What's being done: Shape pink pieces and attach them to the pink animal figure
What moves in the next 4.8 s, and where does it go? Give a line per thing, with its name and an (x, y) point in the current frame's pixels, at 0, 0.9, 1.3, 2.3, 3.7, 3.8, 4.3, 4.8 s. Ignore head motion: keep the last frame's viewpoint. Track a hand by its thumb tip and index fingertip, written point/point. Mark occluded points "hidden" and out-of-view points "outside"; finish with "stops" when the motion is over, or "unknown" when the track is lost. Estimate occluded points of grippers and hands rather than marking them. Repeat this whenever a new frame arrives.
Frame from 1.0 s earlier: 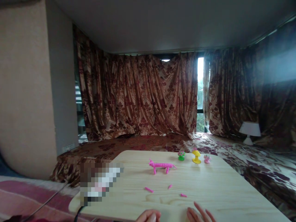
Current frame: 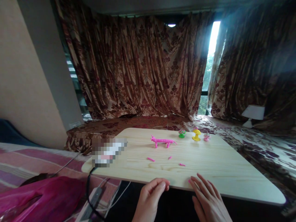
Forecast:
small pink clay piece: hidden hidden hidden (189, 182) (169, 162) stops
pink clay strip: (151, 159) (151, 159) (151, 159) (151, 159) hidden hidden (158, 161) (176, 179)
left hand: (165, 182)/(169, 185) (165, 183)/(170, 187) (164, 182)/(170, 186) (166, 183)/(171, 187) (165, 160)/(168, 161) (157, 156)/(161, 155) (158, 162)/(160, 166) (174, 177)/(177, 185)
right hand: (196, 196)/(190, 181) (189, 200)/(187, 179) (190, 202)/(188, 180) (195, 183)/(189, 181) (196, 179)/(191, 172) (197, 179)/(191, 173) (189, 180)/(185, 173) (178, 182)/(173, 181)

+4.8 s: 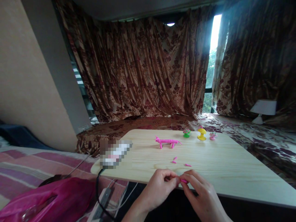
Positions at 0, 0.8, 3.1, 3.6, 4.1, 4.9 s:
pink clay strip: (182, 180) hidden hidden hidden (158, 160) (158, 160)
tiny pink clay bit: hidden (189, 173) hidden hidden (166, 164) (179, 176)
left hand: (180, 178)/(183, 186) (162, 158)/(161, 154) (99, 166)/(109, 159) (103, 162)/(113, 153) (161, 165)/(165, 162) (176, 174)/(179, 182)
right hand: (184, 183)/(179, 182) (190, 175)/(185, 172) unknown

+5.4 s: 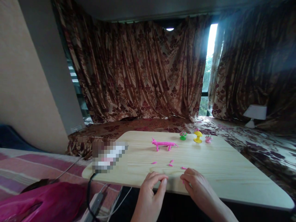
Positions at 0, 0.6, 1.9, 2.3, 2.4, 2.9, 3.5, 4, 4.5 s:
left hand: (167, 180)/(171, 178) (164, 182)/(168, 184) (164, 185)/(169, 185) (164, 186)/(169, 187) (167, 187)/(172, 189) (169, 190)/(173, 192) (166, 189)/(170, 191) (166, 196)/(171, 185) (167, 199)/(172, 185)
right hand: (186, 178)/(182, 183) (189, 179)/(186, 185) (193, 205)/(189, 184) (196, 202)/(193, 180) (195, 205)/(192, 183) (194, 202)/(191, 181) (197, 203)/(192, 180) (199, 207)/(192, 182) (199, 204)/(192, 181)

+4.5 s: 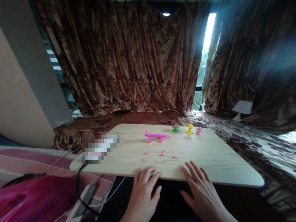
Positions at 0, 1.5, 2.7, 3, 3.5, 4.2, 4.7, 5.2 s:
pink clay strip: (146, 153) (146, 154) (169, 170) (167, 171) (162, 163) hidden hidden hidden
left hand: (157, 187)/(163, 174) (145, 158)/(147, 155) (167, 169)/(170, 174) (167, 169)/(169, 177) (162, 164)/(164, 164) (153, 159)/(156, 159) (151, 165)/(156, 159) (155, 170)/(161, 164)
right hand: (186, 189)/(181, 170) (183, 154)/(181, 156) (171, 174)/(167, 173) (170, 173)/(166, 177) (176, 165)/(173, 168) (181, 167)/(178, 173) (191, 180)/(175, 167) (184, 184)/(171, 168)

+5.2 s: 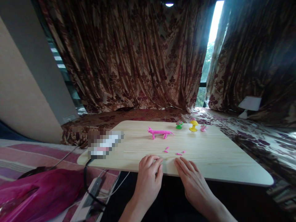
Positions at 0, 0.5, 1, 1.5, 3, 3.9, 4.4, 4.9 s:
left hand: (160, 166)/(165, 161) (158, 165)/(163, 160) (161, 166)/(166, 163) (165, 165)/(170, 163) (157, 162)/(163, 159) (154, 160)/(164, 156) stops
right hand: (189, 181)/(175, 164) (192, 180)/(179, 165) (188, 180)/(176, 166) (173, 165)/(171, 170) (172, 178)/(160, 162) (171, 181)/(159, 163) (171, 181)/(159, 163) (171, 172)/(163, 164)

